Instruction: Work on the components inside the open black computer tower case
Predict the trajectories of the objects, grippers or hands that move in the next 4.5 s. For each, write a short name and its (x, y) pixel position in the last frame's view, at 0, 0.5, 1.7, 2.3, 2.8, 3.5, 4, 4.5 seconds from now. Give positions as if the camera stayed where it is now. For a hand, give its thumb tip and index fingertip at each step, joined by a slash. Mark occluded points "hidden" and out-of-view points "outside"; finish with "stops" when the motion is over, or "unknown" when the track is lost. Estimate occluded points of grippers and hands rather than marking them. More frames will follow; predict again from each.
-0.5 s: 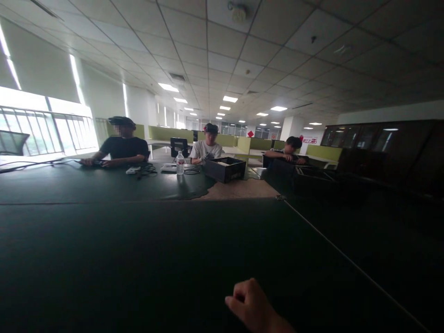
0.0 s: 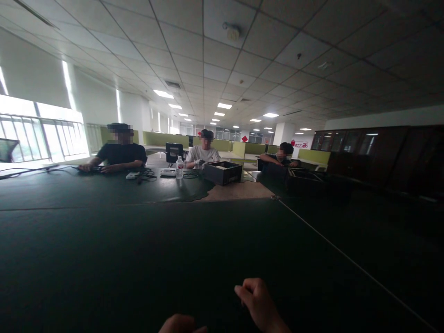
right hand: (236, 284)/(242, 302) (238, 292)/(239, 289) (242, 289)/(241, 281) (232, 293)/(238, 270) (228, 301)/(237, 268) unknown

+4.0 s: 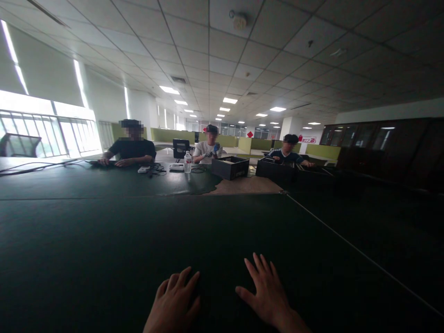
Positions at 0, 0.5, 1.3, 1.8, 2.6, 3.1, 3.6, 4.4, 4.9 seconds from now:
left hand: (198, 298)/(200, 273) (198, 299)/(200, 273) (198, 299)/(199, 273) (197, 299)/(200, 273) (199, 299)/(199, 273) (198, 298)/(199, 273) (198, 299)/(199, 273) (205, 307)/(201, 277) (206, 307)/(199, 279)

